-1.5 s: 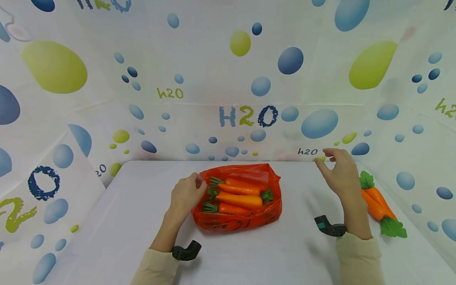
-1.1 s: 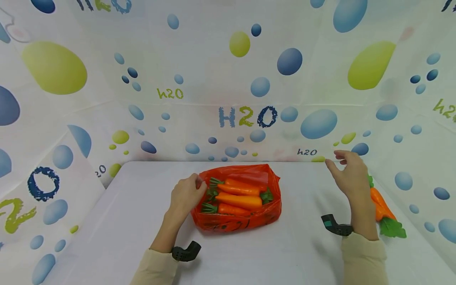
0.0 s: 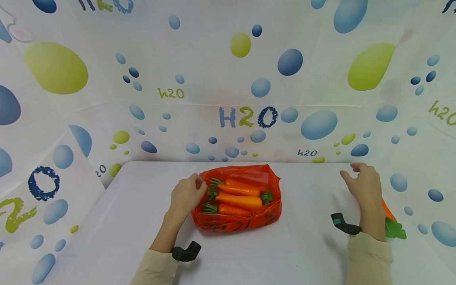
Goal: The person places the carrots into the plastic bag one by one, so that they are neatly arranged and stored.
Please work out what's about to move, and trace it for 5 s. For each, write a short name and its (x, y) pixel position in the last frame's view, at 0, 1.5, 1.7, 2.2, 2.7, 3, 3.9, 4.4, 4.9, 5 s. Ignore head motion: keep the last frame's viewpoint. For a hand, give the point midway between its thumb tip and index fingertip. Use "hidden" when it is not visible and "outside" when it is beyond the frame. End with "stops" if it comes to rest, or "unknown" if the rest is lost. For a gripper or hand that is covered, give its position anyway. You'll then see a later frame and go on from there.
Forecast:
orange carrot with green leaves: (390, 226) (374, 204) (374, 204) (367, 204) (360, 201) (354, 199) (340, 186) (333, 177) (325, 170) (322, 169)
right hand: (342, 169) (353, 190) (354, 193) (353, 200) (347, 194) (343, 191) (331, 179) (323, 170) (315, 165) (313, 164)

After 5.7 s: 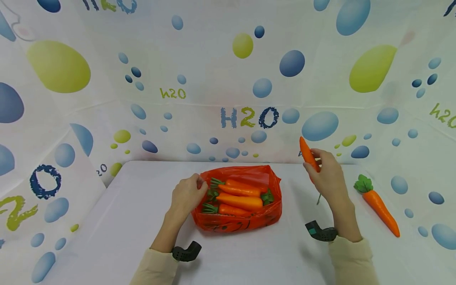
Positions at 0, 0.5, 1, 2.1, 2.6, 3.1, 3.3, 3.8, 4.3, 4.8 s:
orange carrot with green leaves: (311, 162) (297, 157) (278, 161) (240, 189) (242, 194) (243, 202) (242, 206) stops
right hand: (303, 158) (289, 154) (270, 158) (227, 189) (230, 194) (232, 204) (231, 208) (230, 211) (250, 194) (265, 202)

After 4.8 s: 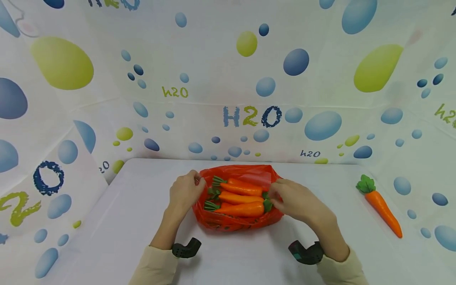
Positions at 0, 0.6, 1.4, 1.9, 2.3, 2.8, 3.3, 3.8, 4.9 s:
left hand: (196, 181) (196, 180) (188, 173) (190, 173) (193, 176) (194, 176) stops
right hand: (267, 202) (273, 211) (281, 204) (283, 207) (282, 206) (304, 187) (326, 178) (345, 180) (358, 196)

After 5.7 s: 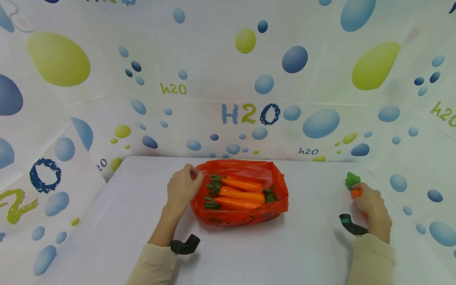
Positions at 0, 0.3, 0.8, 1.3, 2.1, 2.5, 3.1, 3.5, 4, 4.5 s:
orange carrot with green leaves: (363, 203) (357, 199) (346, 192) (336, 179) (288, 191) (247, 210) (223, 211) (222, 211) (221, 217) hidden
right hand: (350, 192) (344, 186) (338, 179) (326, 166) (301, 156) (272, 159) (234, 180) (227, 192) (225, 197) unknown

